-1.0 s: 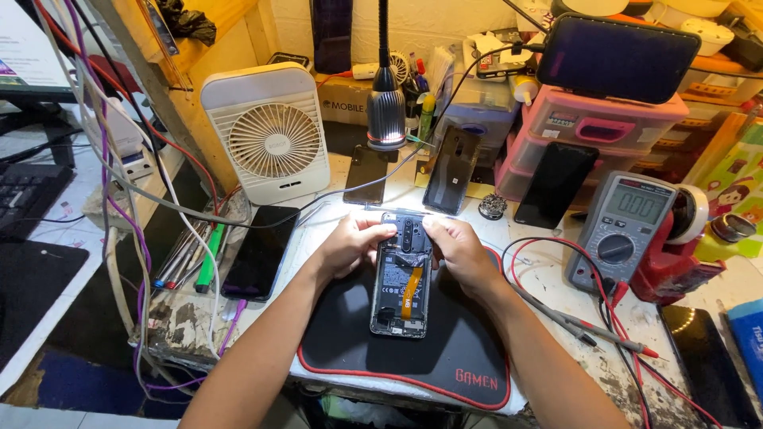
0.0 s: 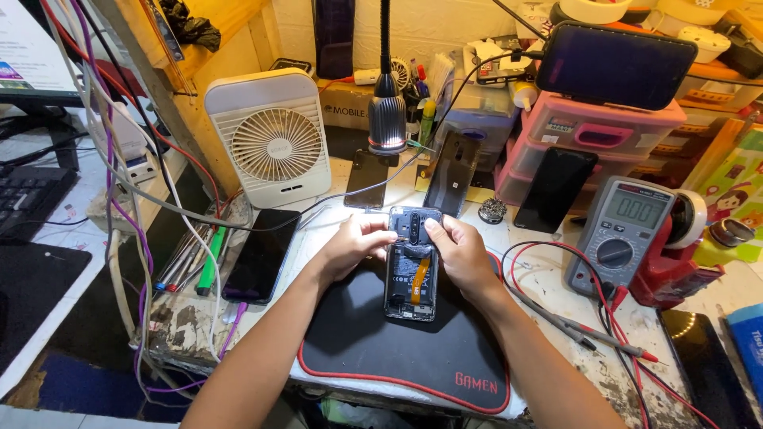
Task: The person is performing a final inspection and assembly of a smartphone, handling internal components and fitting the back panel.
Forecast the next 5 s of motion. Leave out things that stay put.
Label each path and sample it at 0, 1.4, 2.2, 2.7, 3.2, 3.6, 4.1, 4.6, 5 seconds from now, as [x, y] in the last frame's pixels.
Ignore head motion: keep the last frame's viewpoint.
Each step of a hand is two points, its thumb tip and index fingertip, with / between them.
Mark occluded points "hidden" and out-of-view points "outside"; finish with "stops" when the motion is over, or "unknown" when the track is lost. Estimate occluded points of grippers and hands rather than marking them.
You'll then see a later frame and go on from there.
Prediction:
right hand: [426, 222]/[412, 237] [423, 220]/[408, 233] [407, 229]/[405, 234] [420, 223]/[414, 245] [400, 248]/[402, 242] [407, 233]/[403, 239] [399, 246]/[398, 236] stops

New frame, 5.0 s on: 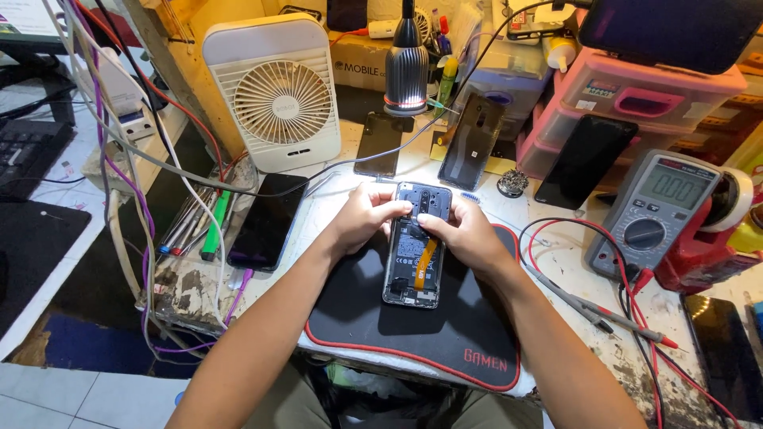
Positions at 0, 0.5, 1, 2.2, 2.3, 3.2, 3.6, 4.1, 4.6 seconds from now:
opened smartphone with orange flex cable: [417, 245] [421, 243] [419, 243] [437, 233] [434, 248] [435, 270] stops
thin precision screwdriver: hidden hidden hidden [412, 184] [412, 184] [412, 184] [429, 200] [435, 208] [419, 209]
left hand: [413, 206]/[410, 215] [416, 205]/[413, 213] [416, 204]/[415, 211] [362, 166]/[368, 173] [361, 170]/[365, 174] [394, 184]/[395, 181] [427, 209]/[432, 192] [364, 173]/[375, 171] [367, 174]/[377, 171]
right hand: [414, 215]/[412, 211] [415, 209]/[414, 206] [416, 212]/[415, 208] [430, 268]/[439, 200] [436, 280]/[430, 214] [430, 225]/[429, 209] [438, 207]/[434, 199] [429, 213]/[439, 182] [407, 221]/[424, 203]

